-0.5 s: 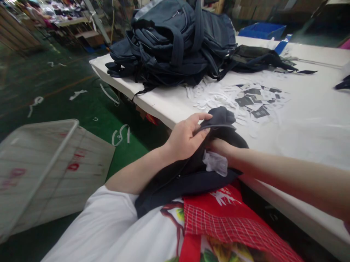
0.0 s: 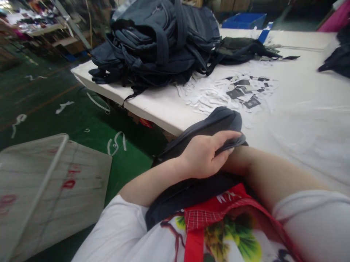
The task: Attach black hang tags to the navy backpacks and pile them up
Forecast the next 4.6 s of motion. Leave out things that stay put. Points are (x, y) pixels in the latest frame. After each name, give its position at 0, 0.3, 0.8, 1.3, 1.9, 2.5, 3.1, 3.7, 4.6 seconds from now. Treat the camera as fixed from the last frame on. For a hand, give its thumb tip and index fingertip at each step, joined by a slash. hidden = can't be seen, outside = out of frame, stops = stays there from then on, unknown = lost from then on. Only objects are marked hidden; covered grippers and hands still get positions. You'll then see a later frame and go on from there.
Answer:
navy backpack: (194, 167) (195, 172) (218, 153) (188, 150) (199, 119) (202, 140) (195, 133) (204, 109) (194, 108)
left hand: (229, 151)/(237, 135) (212, 142)/(216, 128) unknown

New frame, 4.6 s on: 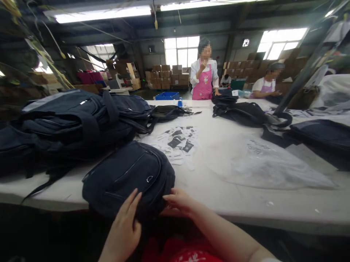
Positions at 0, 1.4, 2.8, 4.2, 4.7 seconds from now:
black and white hang tag set: hidden hidden (208, 145) (187, 195) (175, 250)
black and white hang tag set: hidden hidden (203, 157) (196, 191) (196, 191)
left hand: (132, 219)/(138, 195) (156, 196)/(158, 193) (215, 225)/(221, 219) (194, 188)/(193, 180) (183, 235)/(182, 219)
right hand: (161, 199)/(163, 197) (194, 139)/(193, 140) (215, 140)/(212, 143) (228, 146)/(225, 146) (204, 178)/(203, 178)

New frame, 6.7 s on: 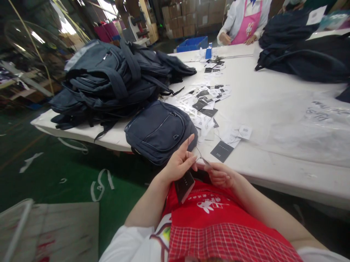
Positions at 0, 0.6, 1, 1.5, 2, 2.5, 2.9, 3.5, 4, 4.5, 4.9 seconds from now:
black and white hang tag set: (185, 185) (186, 186) (189, 186) (195, 183) (187, 191) (184, 186) (182, 171) (173, 180) (169, 203) (178, 206) (184, 199)
left hand: (197, 157)/(193, 136) (200, 160)/(195, 139) (197, 159)/(191, 139) (194, 151)/(190, 153) (175, 144)/(186, 148) (180, 138)/(186, 143) (175, 127)/(188, 135) (182, 138)/(188, 151) (194, 182)/(194, 183) (203, 192)/(198, 196) (192, 185)/(195, 184)
right hand: (205, 164)/(211, 171) (204, 167)/(200, 166) (210, 169)/(200, 166) (203, 171)/(195, 167) (195, 188)/(191, 184) (191, 175)/(187, 170) (182, 165)/(183, 168) (191, 159)/(185, 153) (188, 182)/(183, 179) (190, 182)/(195, 186) (196, 162)/(202, 169)

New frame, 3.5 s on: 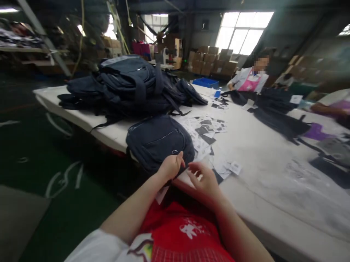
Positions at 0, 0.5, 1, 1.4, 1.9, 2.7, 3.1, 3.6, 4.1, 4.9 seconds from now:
black and white hang tag set: (162, 193) (150, 218) (158, 224) (166, 218) (159, 210) (161, 182) (153, 179) (156, 190) (163, 188) (167, 183)
left hand: (183, 154)/(184, 168) (180, 201)/(181, 203) (187, 216)/(180, 219) (179, 203)/(181, 204) (173, 187)/(173, 197) (174, 169)/(172, 174) (165, 166)/(162, 173) (164, 174)/(160, 181) (164, 168)/(162, 178) (165, 196)/(164, 193)
right hand: (186, 176)/(182, 169) (177, 199)/(172, 195) (179, 199)/(181, 206) (188, 181)/(192, 190) (182, 174)/(182, 179) (174, 171)/(170, 166) (174, 176)/(174, 178) (171, 205)/(170, 210) (161, 217)/(153, 205) (169, 196)/(161, 185)

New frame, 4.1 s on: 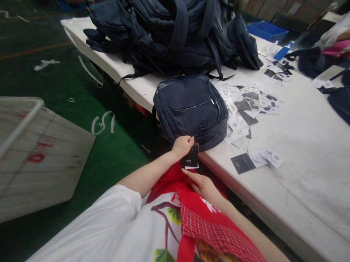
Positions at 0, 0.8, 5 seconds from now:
navy backpack: (190, 112) outside outside
black and white hang tag set: (190, 156) (199, 155) hidden
left hand: (194, 138)/(191, 147) (194, 166)/(193, 163) (172, 109)/(167, 94)
right hand: (188, 182)/(181, 169) (201, 169)/(192, 155) unknown

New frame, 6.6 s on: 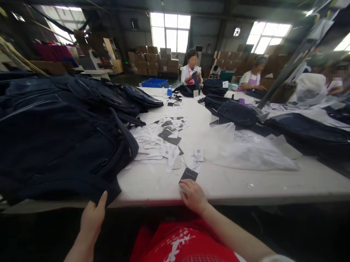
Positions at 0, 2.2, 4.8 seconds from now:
navy backpack: (63, 153) (99, 152) (75, 161)
clear plastic bag: (249, 149) (249, 137) hidden
left hand: (107, 193)/(106, 194) (162, 198)/(165, 200) (121, 181)/(104, 172)
right hand: (182, 193)/(179, 187) (228, 137)/(231, 137) unknown

